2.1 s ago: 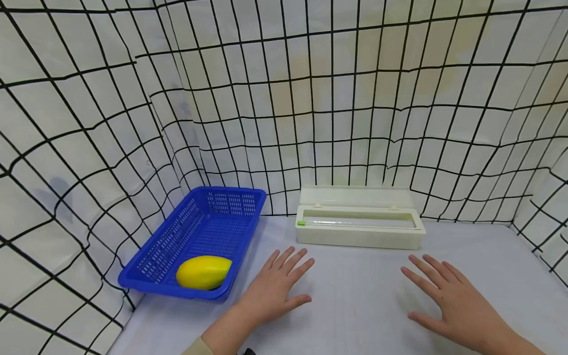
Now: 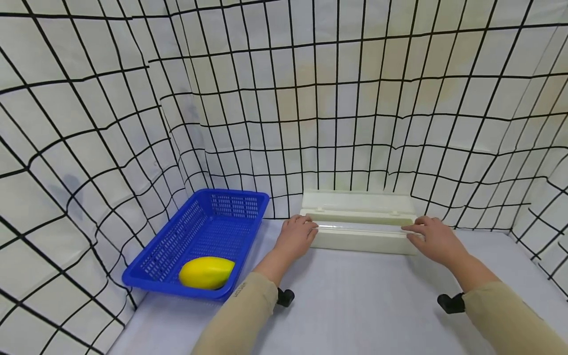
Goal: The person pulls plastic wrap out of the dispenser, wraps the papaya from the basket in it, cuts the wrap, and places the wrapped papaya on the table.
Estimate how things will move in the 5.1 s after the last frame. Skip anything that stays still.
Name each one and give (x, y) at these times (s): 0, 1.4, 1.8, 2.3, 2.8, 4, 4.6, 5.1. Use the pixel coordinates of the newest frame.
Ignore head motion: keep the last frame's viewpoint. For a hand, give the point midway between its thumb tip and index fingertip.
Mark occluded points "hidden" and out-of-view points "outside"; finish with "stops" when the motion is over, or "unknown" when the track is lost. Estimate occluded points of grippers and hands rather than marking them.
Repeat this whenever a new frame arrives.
clear plastic wrap: (360, 228) (360, 228) (360, 225) (362, 222) (363, 220) (364, 216) (365, 214) (365, 212)
left hand: (306, 226) (306, 223) (305, 221) (306, 217) (306, 213) (306, 208) (306, 205) (305, 201)
right hand: (393, 231) (392, 229) (392, 225) (395, 221) (397, 217) (403, 207) (407, 203) (409, 199)

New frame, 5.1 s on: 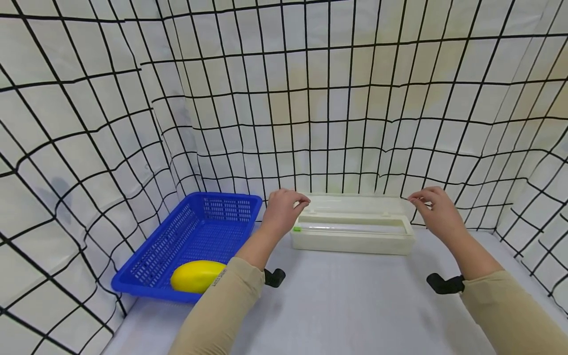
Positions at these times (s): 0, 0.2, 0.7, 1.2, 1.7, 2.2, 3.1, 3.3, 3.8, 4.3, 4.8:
clear plastic wrap: (357, 213) (357, 212) (358, 209) (358, 208) (359, 206) (359, 203) (363, 202) (364, 202) (367, 209) (371, 242) (366, 281)
left hand: (298, 203) (298, 201) (297, 196) (297, 193) (296, 189) (296, 185) (295, 183) (296, 184) (295, 201) (295, 259) (294, 318)
right hand: (399, 200) (400, 198) (402, 193) (406, 190) (409, 185) (413, 180) (422, 179) (425, 178) (435, 196) (441, 253) (429, 316)

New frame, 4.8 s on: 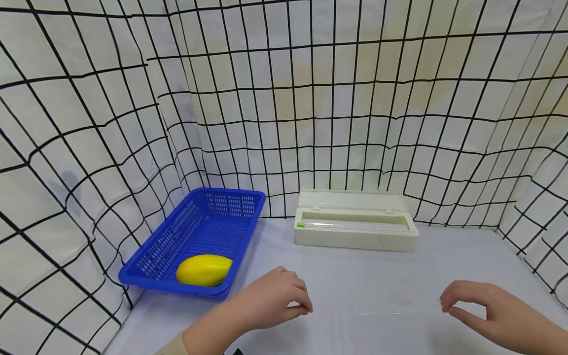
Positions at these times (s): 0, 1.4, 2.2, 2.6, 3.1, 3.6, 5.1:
clear plastic wrap: (369, 276) (361, 287) stops
left hand: (298, 311) (295, 332) (292, 333) (290, 334) (289, 333) (271, 307) (204, 263)
right hand: (432, 311) (409, 349) outside outside (422, 346) (407, 278) (397, 230)

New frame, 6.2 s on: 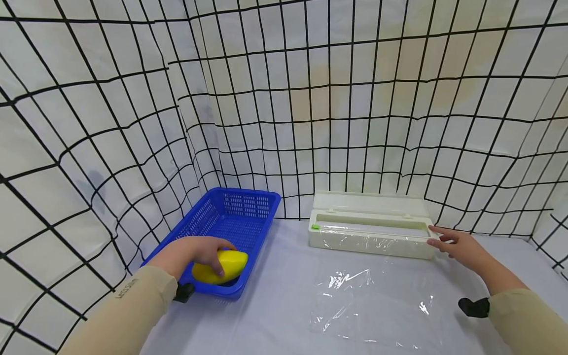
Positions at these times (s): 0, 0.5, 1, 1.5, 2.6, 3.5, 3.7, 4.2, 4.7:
yellow papaya: (220, 266) (219, 245) (240, 227) (294, 234) (369, 265) (375, 272) (375, 271) (374, 270) (370, 268)
left hand: (219, 263) (218, 241) (235, 222) (288, 231) (361, 260) (365, 266) (364, 266) (360, 263) (342, 270)
right hand: (416, 234) (416, 235) (416, 234) (416, 234) (415, 235) (416, 234) (418, 234) (425, 235) (424, 256)

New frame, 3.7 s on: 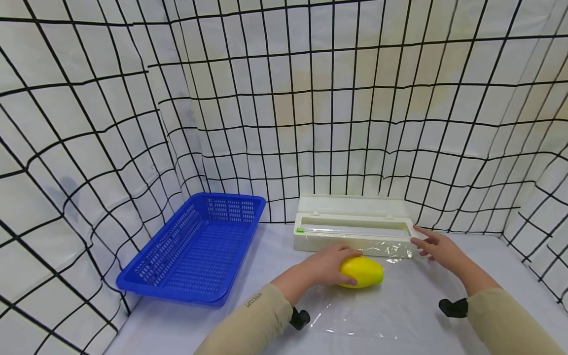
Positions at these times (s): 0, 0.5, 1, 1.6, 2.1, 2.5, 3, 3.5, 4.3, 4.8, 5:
clear plastic wrap: (361, 296) (361, 296) (361, 296) (361, 296) (359, 293) (360, 294) (360, 283) (360, 273) (360, 265) stops
left hand: (348, 267) (345, 264) (327, 272) (292, 325) (289, 328) (291, 321) (291, 300) (293, 276) (298, 252) stops
right hand: (399, 234) (406, 235) (405, 255) (405, 329) (408, 344) (408, 342) (410, 323) (407, 293) (399, 261) (393, 258) (392, 260)

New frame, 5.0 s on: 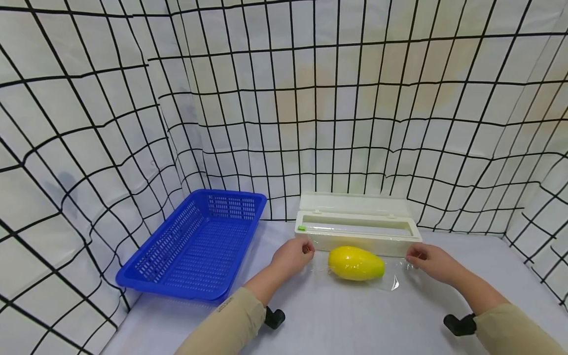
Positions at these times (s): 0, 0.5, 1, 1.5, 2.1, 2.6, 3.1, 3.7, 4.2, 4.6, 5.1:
clear plastic wrap: (359, 264) (359, 266) (360, 266) (357, 262) (356, 262) (356, 263) (356, 262) (356, 261) (357, 257) (357, 254) (356, 251)
left hand: (302, 253) (301, 252) (306, 248) (332, 263) (330, 262) (331, 262) (334, 265) (334, 260) (333, 257) (334, 253) (329, 249)
right hand: (394, 260) (392, 267) (397, 255) (351, 264) (352, 261) (354, 265) (349, 269) (348, 264) (349, 259) (348, 258) (347, 255)

